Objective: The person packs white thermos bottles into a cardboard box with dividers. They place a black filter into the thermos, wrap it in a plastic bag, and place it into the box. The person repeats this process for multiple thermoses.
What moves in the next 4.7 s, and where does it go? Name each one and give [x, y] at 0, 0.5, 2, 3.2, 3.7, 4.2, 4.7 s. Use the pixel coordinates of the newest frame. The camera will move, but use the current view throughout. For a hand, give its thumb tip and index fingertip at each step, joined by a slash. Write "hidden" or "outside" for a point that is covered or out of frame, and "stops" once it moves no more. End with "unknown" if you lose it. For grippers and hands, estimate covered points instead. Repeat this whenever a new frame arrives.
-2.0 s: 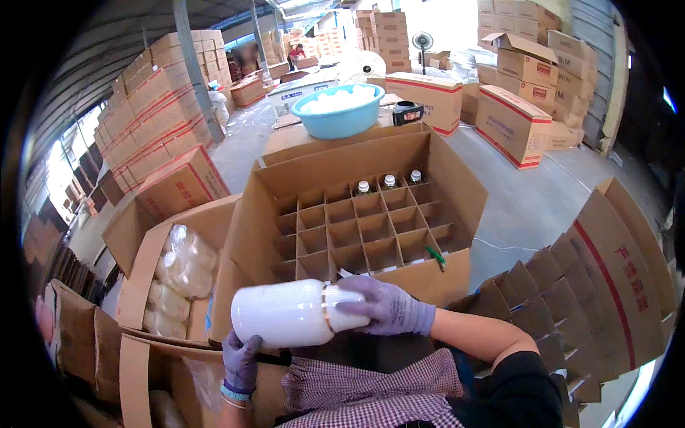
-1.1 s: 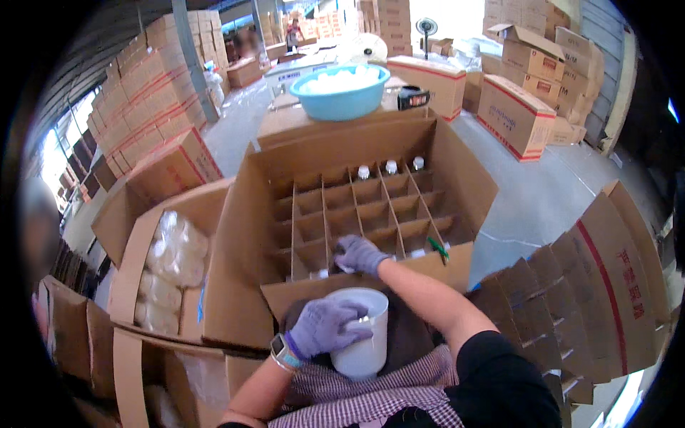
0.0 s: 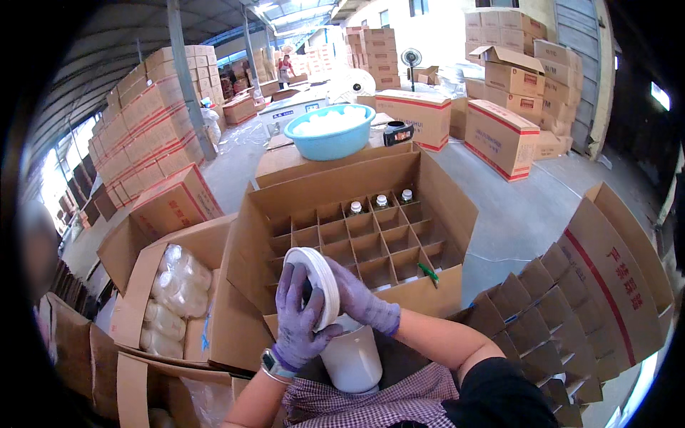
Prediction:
white thermos with handle: [351, 356] [351, 356] [345, 359] [384, 366] [374, 384] [359, 373] [364, 367]
white round thermos base with black center: [312, 287] [308, 284] [334, 324] [386, 330] [371, 334] [357, 337] [363, 331]
left hand: [344, 326]/[313, 278] [338, 317]/[311, 271] [317, 344]/[335, 337] [369, 381]/[356, 354] [354, 395]/[347, 362] [344, 392]/[332, 357] [347, 377]/[338, 352]
right hand: [316, 286]/[312, 259] [323, 285]/[322, 266] [356, 323]/[343, 328] [364, 346]/[352, 323] [350, 375]/[333, 350] [336, 360]/[315, 336] [353, 330]/[347, 310]

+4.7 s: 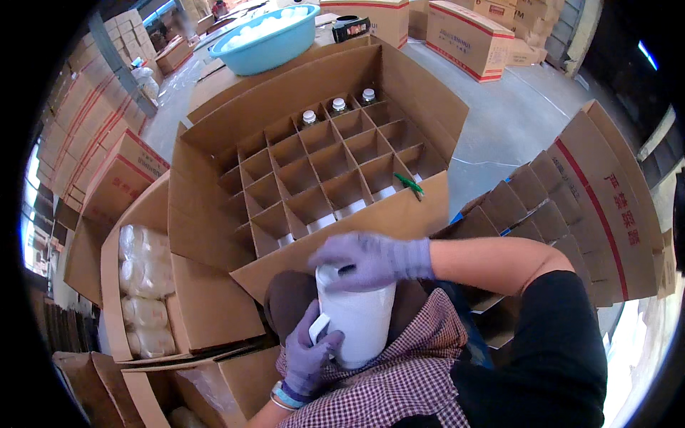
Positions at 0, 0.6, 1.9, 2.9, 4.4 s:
white thermos with handle: [356, 317] [357, 342] [363, 381] [319, 327] [326, 314]
white round thermos base with black center: [348, 274] [355, 291] [400, 342] hidden hidden
green-handled tool: [409, 185] [400, 158] [428, 366] [375, 145] [408, 189]
clear plastic bag: [209, 387] [209, 387] [209, 387] [209, 387] [114, 339]
left hand: [340, 336]/[323, 303] [322, 354]/[318, 311] [335, 375]/[350, 325] [350, 340]/[315, 307] [79, 312]/[86, 303]
right hand: [335, 277]/[323, 249] [399, 163]/[401, 162] [429, 370]/[414, 392] [376, 161]/[374, 150] [288, 419]/[209, 333]

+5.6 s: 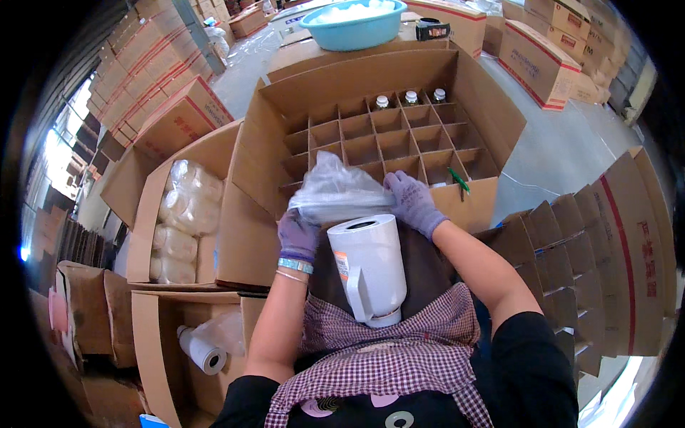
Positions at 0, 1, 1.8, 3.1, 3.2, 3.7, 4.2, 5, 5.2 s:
white thermos with handle: [369, 270] [537, 245] hidden hidden hidden hidden hidden hidden hidden
clear plastic bag: [338, 190] [546, 241] hidden hidden hidden hidden hidden hidden hidden
white thermos with handle: [201, 349] [201, 349] [201, 349] [314, 279] [331, 279] [348, 272] [372, 261] [405, 262] [392, 278]
white round thermos base with black center: [214, 362] hidden hidden hidden hidden [278, 288] [298, 261] [362, 180] [362, 180]
left hand: [298, 205]/[299, 193] [493, 335]/[507, 321] [172, 334]/[167, 328] [299, 367]/[283, 337] [321, 373]/[292, 360] [272, 316]/[286, 253] [312, 288]/[308, 227] [384, 108]/[372, 92] [386, 114]/[374, 107]
right hand: [387, 197]/[388, 183] [531, 296]/[560, 276] [575, 233]/[573, 233] [360, 267]/[348, 241] [398, 256]/[378, 251] [428, 302]/[431, 238] [450, 263]/[442, 220] [485, 246]/[491, 220] [477, 254]/[483, 226]

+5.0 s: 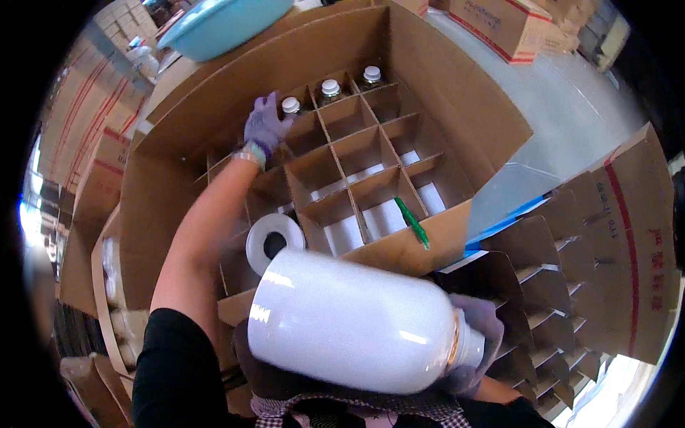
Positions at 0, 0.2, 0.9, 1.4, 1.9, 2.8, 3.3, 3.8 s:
white thermos with handle: [359, 324] [351, 334] [346, 399] [326, 374] [331, 382] outside outside [274, 419]
silver glass liner with white cap: [291, 109] [293, 107] outside [275, 420] outside outside outside outside
left hand: [295, 115]/[277, 95] [306, 115]/[290, 109] outside/[207, 381] [294, 419]/[272, 390] outside outside/[220, 399] outside/[248, 425] outside/[236, 393]
right hand: [446, 376]/[463, 315] [436, 379]/[451, 319] [475, 346]/[466, 301] [357, 341]/[353, 319] [398, 313]/[363, 318] outside unknown

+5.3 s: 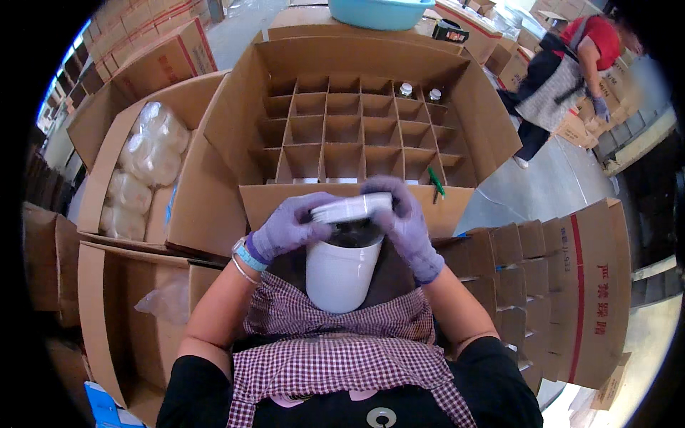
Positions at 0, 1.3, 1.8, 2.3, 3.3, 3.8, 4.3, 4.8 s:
white thermos with handle: [342, 267] [342, 267] [342, 267] [342, 267] [344, 272] [342, 286] [354, 285] [352, 300]
white round thermos base with black center: [351, 209] [365, 170] [347, 177] [342, 206] [344, 222] [344, 251] [358, 243] [367, 261]
left hand: [331, 228]/[342, 200] [366, 237]/[375, 184] [368, 220]/[352, 154] [332, 252]/[332, 210] [367, 253]/[375, 232] [347, 217]/[353, 204] [328, 283]/[327, 254] [332, 290]/[332, 259]
right hand: [371, 219]/[372, 184] [356, 182]/[352, 155] [352, 197]/[363, 151] [375, 191]/[366, 173] [369, 214]/[345, 215] [361, 300]/[330, 277] [350, 287]/[328, 235] [353, 290]/[331, 244]

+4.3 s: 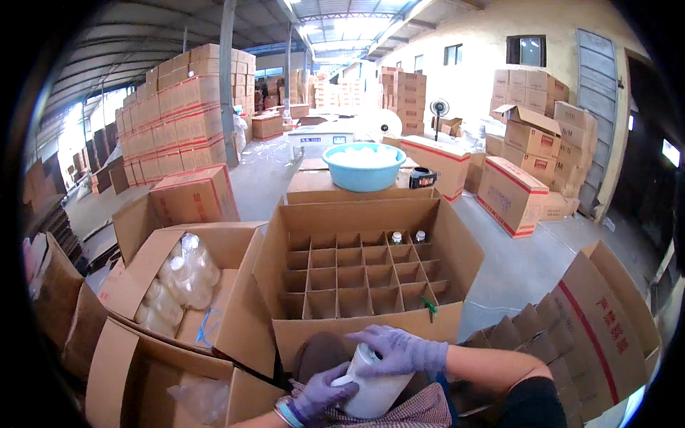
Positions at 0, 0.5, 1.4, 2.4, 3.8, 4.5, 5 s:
green-handled tool: [429, 307] [429, 307] hidden [419, 360] [439, 278] [426, 311] [426, 311]
white thermos with handle: [375, 385] [375, 395] [365, 377] [365, 393] [363, 366] [358, 371] [358, 371]
white round thermos base with black center: [375, 354] [382, 366] [362, 355] [366, 375] [385, 332] [377, 334] hidden
clear plastic bag: [201, 399] [201, 399] [201, 399] [201, 399] [201, 399] [195, 382] [272, 249]
left hand: [353, 385]/[351, 368] [357, 386]/[355, 369] [337, 385]/[338, 363] [336, 384]/[345, 376] [351, 401]/[332, 366] [179, 361]/[188, 362] [211, 204]/[251, 191]
right hand: [370, 379]/[352, 346] [373, 381]/[355, 352] [418, 301]/[418, 300] [420, 358]/[412, 348] [442, 286]/[443, 280] [389, 289]/[385, 264] [294, 298]/[322, 255]

